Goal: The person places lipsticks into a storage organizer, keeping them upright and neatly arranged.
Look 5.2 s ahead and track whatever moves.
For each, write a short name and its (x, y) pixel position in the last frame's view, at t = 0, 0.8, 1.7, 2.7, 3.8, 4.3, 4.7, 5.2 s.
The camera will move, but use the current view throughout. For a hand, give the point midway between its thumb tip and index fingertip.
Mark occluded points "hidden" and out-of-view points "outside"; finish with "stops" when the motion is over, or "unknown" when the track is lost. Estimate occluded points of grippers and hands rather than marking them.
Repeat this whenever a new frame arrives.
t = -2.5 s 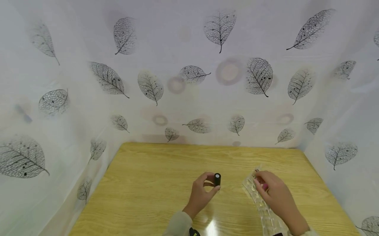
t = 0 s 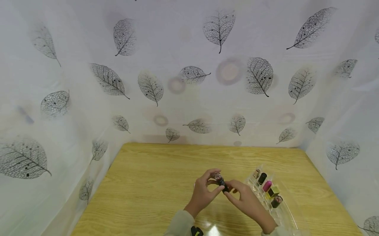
black lipstick with pink patterned cap: (221, 182) (224, 182) (224, 180) (229, 182) (245, 190) (265, 197) (276, 204) (280, 210)
left hand: (223, 179) (225, 179) (227, 178) (231, 182) (249, 191) (268, 198) (280, 205) (285, 211)
right hand: (222, 189) (223, 190) (227, 188) (281, 194) (293, 205) (293, 204) stops

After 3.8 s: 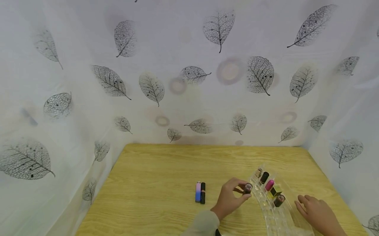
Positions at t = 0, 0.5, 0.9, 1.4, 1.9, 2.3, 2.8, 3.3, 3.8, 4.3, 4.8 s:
black lipstick with pink patterned cap: (247, 189) (267, 196) (278, 203) (283, 209) (282, 206) (282, 206) (283, 209) stops
left hand: (251, 190) (270, 197) (282, 204) (287, 210) (287, 207) (287, 206) (287, 210) (286, 211) (285, 211) (271, 201) (234, 188)

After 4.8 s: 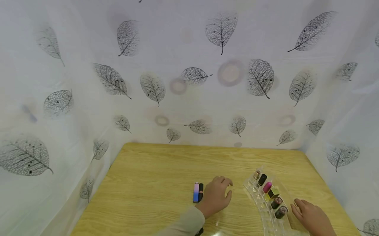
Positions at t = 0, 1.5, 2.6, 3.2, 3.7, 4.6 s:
black lipstick with copper band: (201, 193) (207, 189) (211, 192) (213, 180) (214, 181) (223, 183)
left hand: (233, 189) (207, 191) (211, 193) (215, 181) (216, 180) (225, 181)

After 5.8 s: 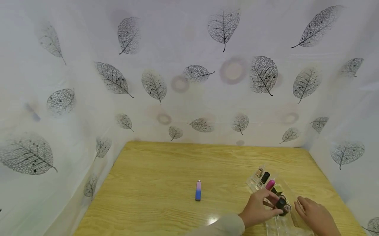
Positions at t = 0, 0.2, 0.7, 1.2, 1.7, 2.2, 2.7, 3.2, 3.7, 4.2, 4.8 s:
black lipstick with copper band: (279, 205) (282, 208) (287, 213) (288, 216) (288, 218) stops
left hand: (282, 206) (286, 208) (292, 214) (292, 217) (292, 219) (290, 222) (288, 221) (278, 219) (241, 198) (208, 184) (199, 186)

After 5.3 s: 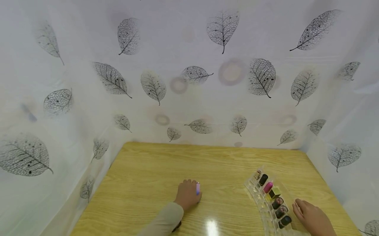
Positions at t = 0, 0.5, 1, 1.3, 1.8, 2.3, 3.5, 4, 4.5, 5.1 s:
pink and blue gradient lipstick: (198, 190) (198, 188) (200, 182) (208, 181) (223, 182) (246, 191) (288, 226) (291, 230) (290, 233) (288, 233)
left hand: (197, 191) (197, 191) (201, 181) (209, 180) (222, 181) (247, 190) (289, 227) (291, 231) (291, 234) (287, 233)

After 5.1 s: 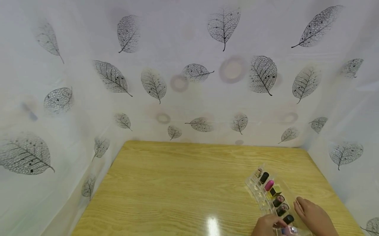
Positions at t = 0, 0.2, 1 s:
left hand: (288, 231) (285, 229) (280, 222)

